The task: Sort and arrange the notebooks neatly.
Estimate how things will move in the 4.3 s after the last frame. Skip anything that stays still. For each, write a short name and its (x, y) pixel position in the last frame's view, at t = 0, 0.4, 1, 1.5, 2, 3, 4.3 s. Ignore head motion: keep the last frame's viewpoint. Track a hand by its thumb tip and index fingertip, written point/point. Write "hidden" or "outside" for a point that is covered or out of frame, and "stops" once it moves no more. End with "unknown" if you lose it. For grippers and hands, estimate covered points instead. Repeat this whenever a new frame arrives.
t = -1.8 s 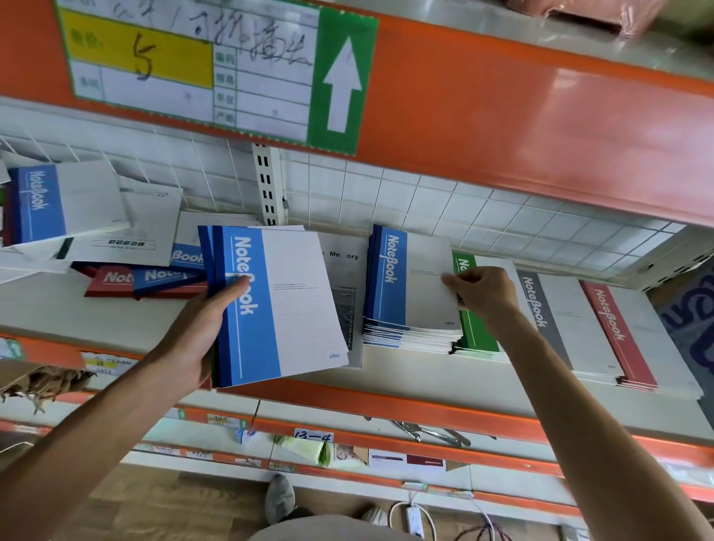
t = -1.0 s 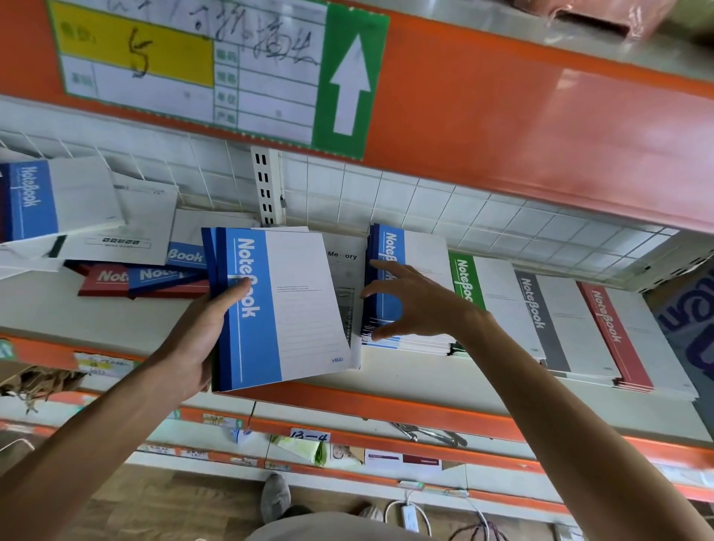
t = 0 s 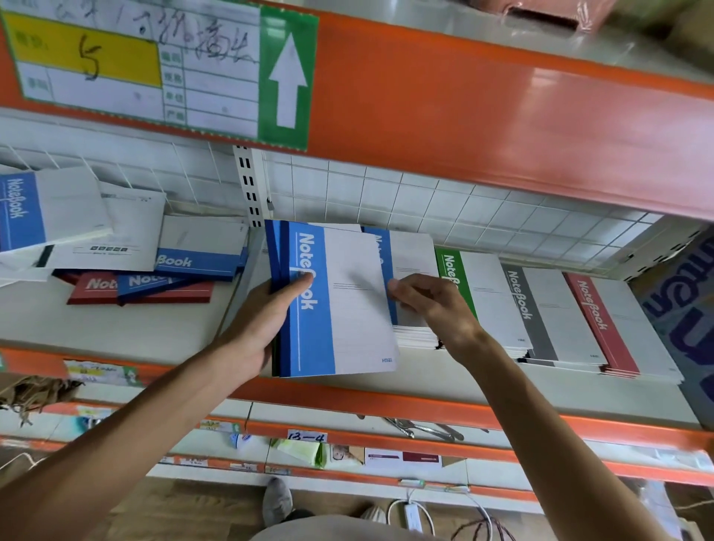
blue notebook: (337, 299) (364, 300) (399, 276) (411, 264) (411, 264) hidden hidden
blue notebook: hidden (300, 287) (244, 282) (278, 286) (352, 290) (401, 276) hidden
green notebook: hidden hidden hidden hidden hidden (270, 291) (449, 320)
left hand: (313, 274)/(314, 278) (311, 259)/(324, 268) (203, 253)/(217, 264) (240, 259)/(254, 271) (301, 261)/(318, 278) (240, 260)/(242, 263) (402, 276)/(393, 271)
right hand: (389, 282)/(386, 294) (387, 294)/(392, 299) (425, 270)/(433, 276) (429, 268)/(438, 263) (384, 304)/(388, 308) (425, 278)/(439, 281) (481, 322)/(487, 326)

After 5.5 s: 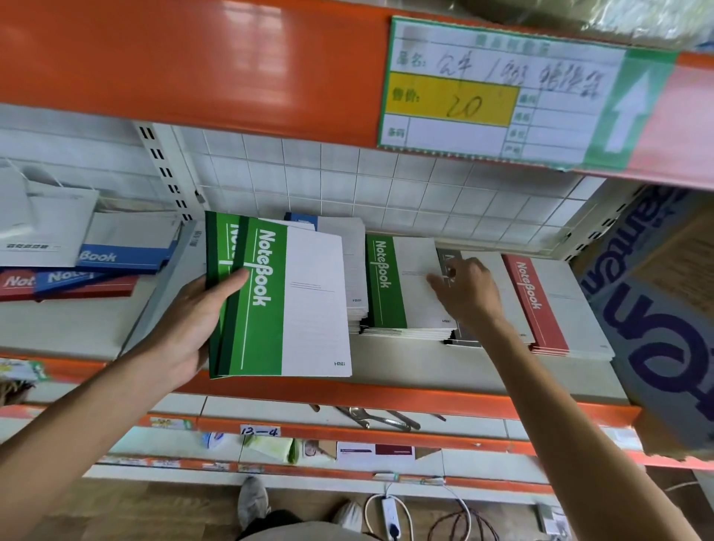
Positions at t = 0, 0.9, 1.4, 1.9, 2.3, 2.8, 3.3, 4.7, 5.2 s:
green notebook: (408, 282) (373, 285) hidden hidden hidden hidden hidden hidden hidden
green notebook: (288, 299) (422, 283) (396, 274) (384, 266) (384, 266) (384, 266) hidden hidden hidden
green notebook: (226, 251) (299, 306) (272, 311) (275, 306) (282, 303) (332, 306) (415, 279) hidden hidden
green notebook: hidden hidden hidden hidden hidden (254, 298) (268, 294) (414, 273) (409, 278)
left hand: (248, 270)/(254, 266) (273, 277)/(276, 269) (248, 283)/(252, 282) (252, 278)/(256, 278) (259, 274)/(262, 272) (255, 266)/(263, 255) (236, 264)/(253, 270) (300, 289)/(303, 256) (296, 310)/(309, 273)
right hand: (432, 271)/(441, 272) (446, 276)/(459, 287) (427, 268)/(435, 270) (425, 284)/(438, 283) (412, 274)/(425, 260) (372, 300)/(378, 301) (439, 268)/(446, 267) (452, 270)/(449, 273) (434, 273)/(445, 286)

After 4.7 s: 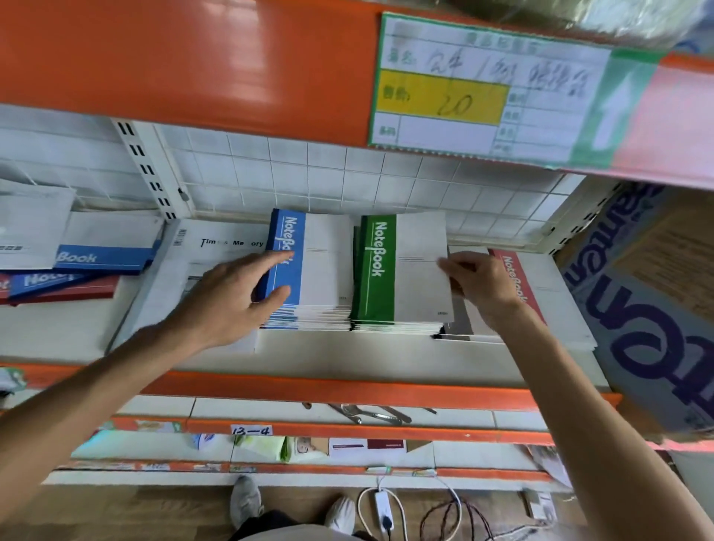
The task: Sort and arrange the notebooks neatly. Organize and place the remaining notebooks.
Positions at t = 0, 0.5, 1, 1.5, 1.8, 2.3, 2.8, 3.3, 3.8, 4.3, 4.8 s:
left hand: (290, 288)/(292, 254) (286, 308)/(299, 271) (307, 311)/(319, 272) (236, 323)/(250, 274) outside outside outside outside outside outside outside
right hand: (440, 265)/(438, 268) (423, 269)/(434, 281) (400, 334)/(422, 288) (316, 329)/(338, 248) (124, 351)/(150, 266) outside outside outside outside outside outside

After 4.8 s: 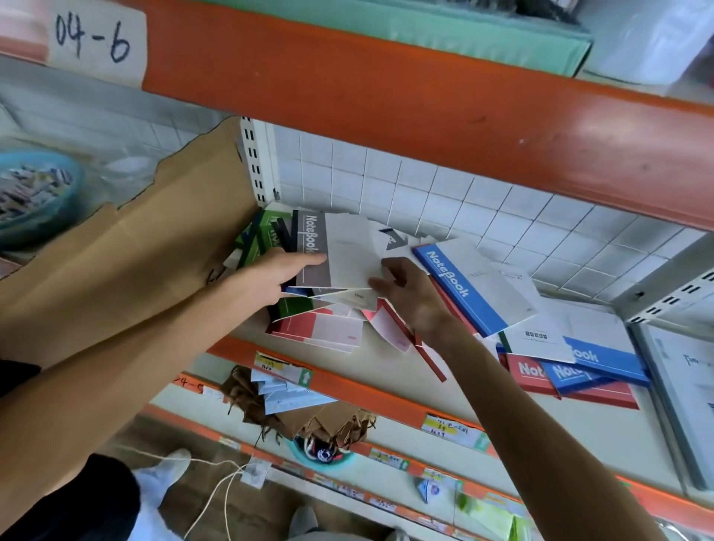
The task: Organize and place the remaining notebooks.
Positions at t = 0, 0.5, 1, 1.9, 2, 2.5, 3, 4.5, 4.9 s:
gray notebook: (338, 251) (342, 284) (371, 289) (376, 308) (376, 310) (399, 279) (405, 287) (552, 347) (643, 397)
gray notebook: hidden hidden hidden hidden hidden hidden hidden (510, 385) (585, 412)
bunch of assorted notebooks: (332, 270) (338, 295) (366, 297) (376, 295) (377, 297) (394, 284) (400, 295) (484, 371) (550, 394)
left hand: (331, 261)/(317, 262) (330, 294)/(317, 284) (357, 305)/(333, 266) (364, 315)/(355, 273) (364, 314)/(354, 276) (390, 255)/(381, 244) (404, 268)/(391, 277) (526, 323)/(508, 328) (594, 369)/(590, 354)
right hand: (372, 278)/(378, 269) (386, 287)/(387, 281) (400, 272)/(396, 270) (386, 305)/(408, 275) (388, 308)/(405, 280) (461, 243)/(454, 254) (462, 313)/(487, 299) (596, 346)/(590, 357) (702, 452)/(701, 436)

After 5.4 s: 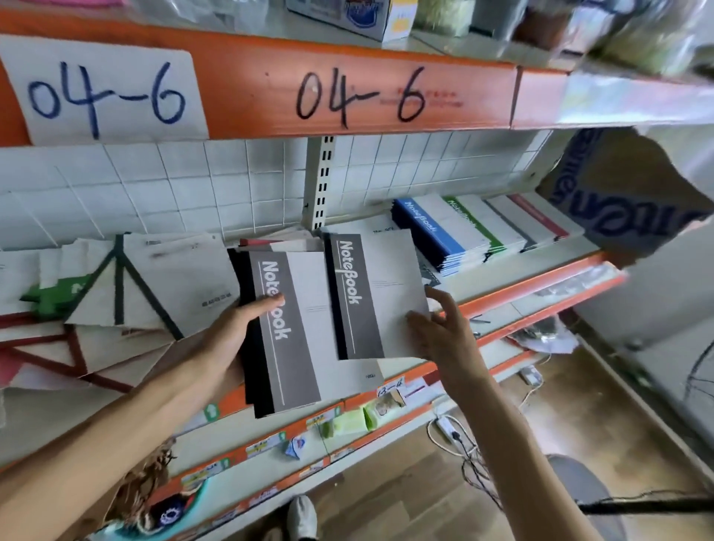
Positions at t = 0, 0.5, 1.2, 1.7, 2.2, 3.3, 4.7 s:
gray notebook: (377, 294) (432, 306) (556, 291) (580, 272) (565, 221) (520, 221) hidden
gray notebook: (303, 329) (361, 333) (516, 305) (549, 278) (539, 228) (566, 221) (529, 217)
bunch of assorted notebooks: (301, 326) (357, 329) (500, 304) (529, 278) (520, 231) (543, 225) (529, 237)
left hand: (295, 297)/(292, 291) (348, 300)/(352, 301) (493, 278)/(496, 282) (520, 256)/(516, 257) (511, 212)/(510, 217) (538, 212)/(525, 213) (523, 216)/(506, 218)
right hand: (413, 316)/(414, 294) (473, 334)/(473, 303) (597, 313)/(600, 287) (611, 289)/(614, 269) (592, 236)/(590, 220) (539, 221)/(534, 215) (529, 203)/(526, 200)

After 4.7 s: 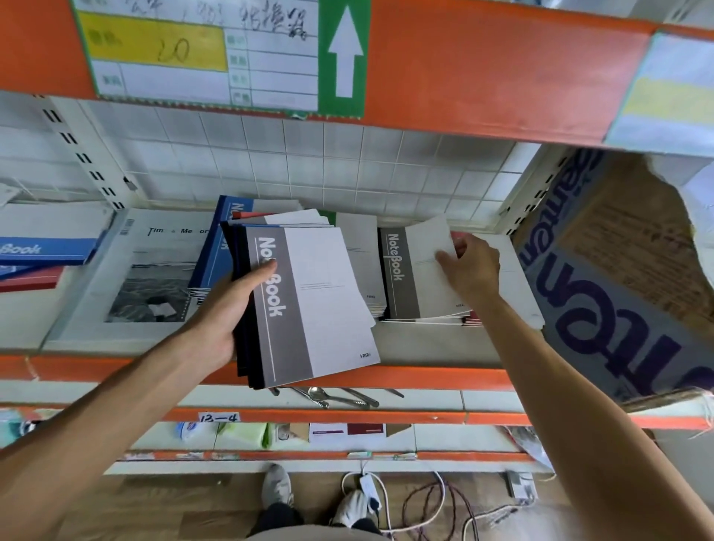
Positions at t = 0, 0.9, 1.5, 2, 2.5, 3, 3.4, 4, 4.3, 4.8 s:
gray notebook: (424, 271) (419, 258) hidden hidden hidden hidden hidden hidden hidden hidden
gray notebook: (310, 303) (327, 303) (438, 276) (425, 270) (414, 257) (414, 257) hidden hidden hidden hidden
gray notebook: hidden hidden (317, 309) (308, 312) (316, 316) (342, 330) (426, 270) (426, 272) (422, 273) (418, 270)
bunch of assorted notebooks: (305, 299) (314, 301) (311, 306) (302, 308) (303, 310) (272, 328) (300, 320) (306, 316) (300, 318) (296, 318)
left hand: (280, 261)/(280, 259) (296, 256)/(297, 260) (293, 272)/(292, 268) (279, 270)/(279, 267) (287, 274)/(288, 267) (283, 284)/(285, 280) (267, 276)/(277, 277) (277, 270)/(284, 272) (271, 272)/(278, 275) (274, 273)/(281, 279)
right hand: (439, 249)/(445, 243) (356, 287)/(368, 289) (456, 258)/(470, 259) (443, 252)/(454, 252) (356, 282)/(362, 287) (370, 301)/(377, 300) (449, 253)/(456, 250) (445, 249)/(453, 250) (436, 254)/(452, 262) (417, 323)/(448, 259)

